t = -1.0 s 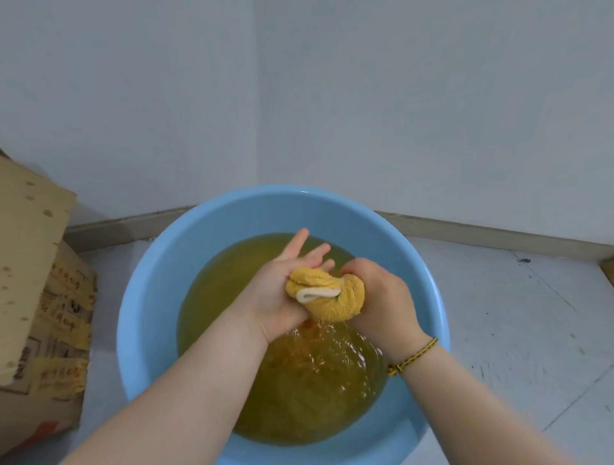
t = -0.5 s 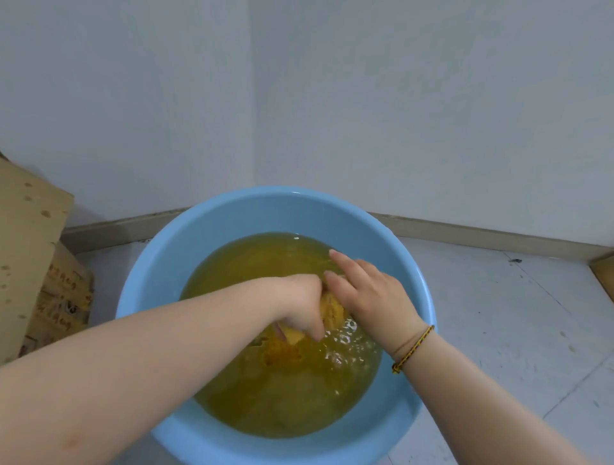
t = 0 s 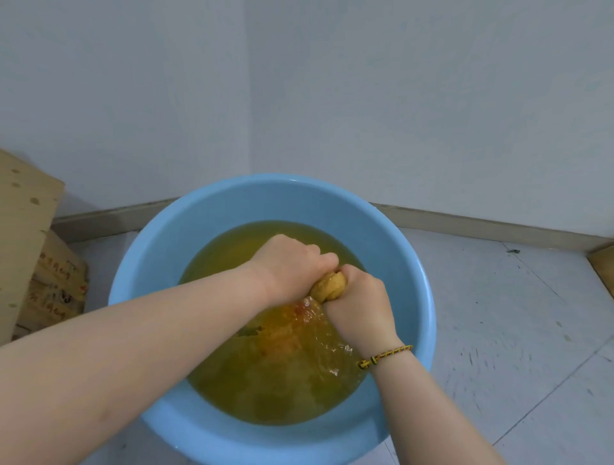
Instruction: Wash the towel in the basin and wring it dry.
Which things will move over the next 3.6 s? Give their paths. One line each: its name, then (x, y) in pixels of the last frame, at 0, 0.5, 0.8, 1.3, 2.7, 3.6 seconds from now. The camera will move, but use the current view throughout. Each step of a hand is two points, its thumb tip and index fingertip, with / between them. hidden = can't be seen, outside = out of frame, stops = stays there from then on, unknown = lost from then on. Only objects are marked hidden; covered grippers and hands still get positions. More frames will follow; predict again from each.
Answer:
yellow towel with white trim: (328, 287) (359, 263) (369, 247) (375, 280) (407, 296) (423, 307)
left hand: (322, 262)/(328, 262) (327, 269)/(312, 219) (362, 232)/(369, 240) (375, 257)/(373, 244) (401, 277)/(407, 265) (413, 258)/(408, 257)
right hand: (327, 288)/(334, 293) (369, 265)/(374, 270) (359, 273)/(367, 242) (371, 249)/(367, 256) (442, 286)/(404, 230) (456, 277)/(443, 275)

